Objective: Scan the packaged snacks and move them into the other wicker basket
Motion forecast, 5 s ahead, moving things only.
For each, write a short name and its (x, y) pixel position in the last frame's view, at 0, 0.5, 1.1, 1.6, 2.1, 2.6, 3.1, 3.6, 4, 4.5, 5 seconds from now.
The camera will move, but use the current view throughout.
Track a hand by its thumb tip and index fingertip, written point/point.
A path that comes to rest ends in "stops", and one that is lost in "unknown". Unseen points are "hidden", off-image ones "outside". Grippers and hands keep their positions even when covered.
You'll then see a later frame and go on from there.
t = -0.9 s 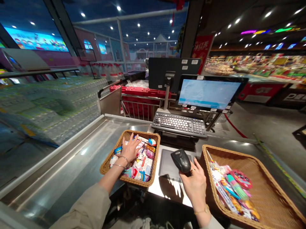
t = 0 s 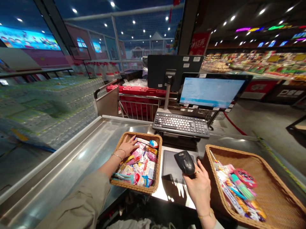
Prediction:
black handheld barcode scanner: (185, 163) (186, 162) (187, 163) (190, 164) (192, 167) (193, 167) (195, 167) (196, 168) (197, 169) (205, 171) (220, 176)
flat pink snack packet: (138, 153) (138, 151) (146, 146) (159, 145) (169, 147) (173, 147) (175, 147) (177, 147) (178, 147) (182, 148) (193, 150)
left hand: (130, 155)/(139, 147) (134, 153)/(138, 146) (142, 147)/(146, 139) (155, 146)/(158, 138) (164, 148)/(166, 139) (168, 150)/(171, 140) (170, 150)/(173, 140) (173, 151)/(175, 140) (174, 151)/(176, 140) (177, 151)/(180, 140) (188, 151)/(191, 142)
right hand: (186, 172)/(187, 166) (187, 172)/(188, 166) (190, 174)/(191, 164) (194, 176)/(194, 165) (196, 177)/(196, 166) (198, 178)/(198, 167) (199, 179)/(199, 168) (200, 179)/(200, 169) (202, 181)/(200, 170) (209, 182)/(208, 170) (222, 188)/(222, 178)

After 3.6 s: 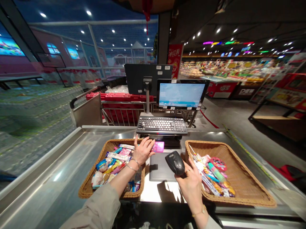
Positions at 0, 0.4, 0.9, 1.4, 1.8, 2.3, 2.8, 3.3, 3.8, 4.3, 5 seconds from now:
black handheld barcode scanner: (175, 163) (175, 164) (182, 164) (193, 166) (205, 169) (224, 176) (237, 182) (218, 170) (192, 160) (177, 159) (167, 159)
flat pink snack packet: (157, 146) (158, 147) (162, 147) (171, 147) (182, 147) (195, 151) (213, 155) hidden hidden hidden hidden
left hand: (155, 151)/(156, 141) (156, 151)/(157, 141) (159, 150)/(160, 140) (168, 149)/(169, 140) (179, 150)/(180, 140) (190, 152)/(194, 143) (196, 150)/(207, 146) (183, 148)/(190, 142) (161, 150)/(166, 141) (146, 154)/(150, 144) (122, 160)/(126, 153)
right hand: (179, 172)/(178, 163) (180, 173)/(179, 164) (185, 173)/(184, 163) (195, 176)/(195, 168) (205, 177)/(210, 169) (222, 183)/(228, 178) (233, 189)/(242, 185) (216, 177)/(221, 171) (192, 168)/(194, 161) (179, 167)/(180, 160) (169, 167)/(170, 161)

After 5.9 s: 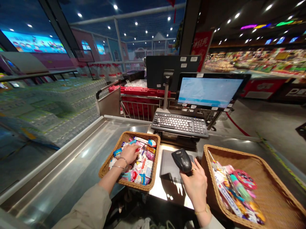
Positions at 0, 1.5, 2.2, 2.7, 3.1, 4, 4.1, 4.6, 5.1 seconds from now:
black handheld barcode scanner: (182, 160) (185, 162) (186, 162) (187, 162) (188, 162) (193, 166) stops
pink candy tube with green end: hidden hidden hidden (145, 148) (153, 143) (173, 145) (174, 145) stops
left hand: (139, 152)/(140, 148) (139, 157)/(140, 154) (138, 154)/(141, 154) (139, 147)/(143, 147) (150, 145)/(152, 142) (169, 147)/(169, 146) stops
right hand: (183, 170)/(184, 163) (186, 172)/(186, 164) (188, 173)/(189, 164) (189, 173)/(190, 163) (191, 172)/(192, 163) (196, 177)/(196, 167) (197, 177)/(196, 168) stops

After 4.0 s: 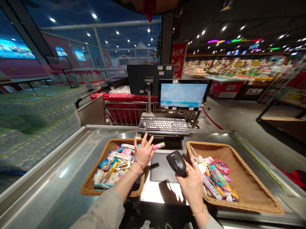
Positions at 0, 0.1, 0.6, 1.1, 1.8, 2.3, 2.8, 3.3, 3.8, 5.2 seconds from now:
black handheld barcode scanner: (176, 163) (177, 163) (178, 164) (178, 164) (182, 164) (192, 167) (206, 170) (217, 174) (229, 181) (221, 176)
pink candy tube with green end: (158, 146) (159, 146) (160, 146) (160, 146) (163, 145) (171, 146) (179, 147) (187, 150) (193, 156) (207, 157)
left hand: (155, 149)/(155, 147) (155, 149)/(156, 147) (157, 149)/(157, 147) (157, 148)/(157, 147) (160, 148)/(160, 147) (168, 148)/(170, 146) (179, 148)/(180, 146) (188, 148)/(189, 148) (196, 151)/(196, 151) (190, 151)/(193, 142)
right hand: (180, 172)/(179, 163) (180, 172)/(179, 164) (182, 173)/(181, 164) (181, 174)/(180, 165) (185, 174)/(185, 165) (195, 176)/(196, 169) (206, 177)/(210, 171) (215, 182)/(221, 175) (226, 187)/(234, 185) (219, 182)/(227, 178)

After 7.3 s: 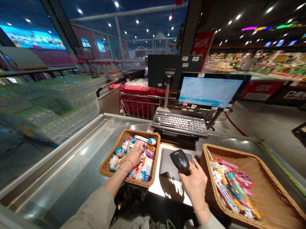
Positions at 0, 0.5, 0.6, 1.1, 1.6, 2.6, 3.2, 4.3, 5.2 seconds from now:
small white snack box: (147, 165) (147, 165) (147, 165) (147, 165) (142, 150) (139, 153) (140, 149) (155, 138) (164, 139)
left hand: (142, 156)/(145, 150) (149, 163)/(149, 157) (150, 162)/(150, 157) (152, 161)/(150, 157) (139, 144)/(136, 146) (134, 161)/(139, 144) (138, 158)/(139, 144) (154, 146)/(151, 132) (164, 147)/(159, 133)
right hand: (183, 171)/(183, 165) (184, 170)/(184, 165) (184, 170)/(184, 164) (186, 170)/(186, 163) (184, 169)/(184, 162) (184, 171)/(184, 164) (186, 171)/(186, 164) (189, 172)/(189, 164) (187, 173)/(186, 167)

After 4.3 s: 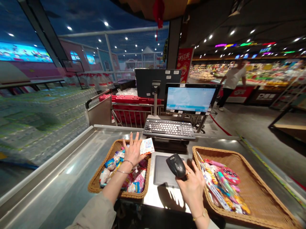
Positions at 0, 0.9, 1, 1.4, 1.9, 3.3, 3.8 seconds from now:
black handheld barcode scanner: (176, 166) (173, 168) (174, 168) (175, 169) (186, 169) (257, 201) (270, 211)
small white snack box: (146, 146) (155, 146) (155, 147) (157, 146) (164, 146) (213, 161) (226, 170)
left hand: (146, 154)/(142, 141) (155, 154)/(150, 141) (156, 154)/(150, 141) (157, 154)/(152, 140) (164, 153)/(159, 139) (206, 167)/(209, 150) (216, 162)/(219, 149)
right hand: (180, 176)/(179, 168) (178, 178)/(177, 172) (178, 178)/(177, 173) (180, 179)/(178, 172) (190, 180)/(189, 173) (256, 210)/(262, 208) (269, 220)/(272, 218)

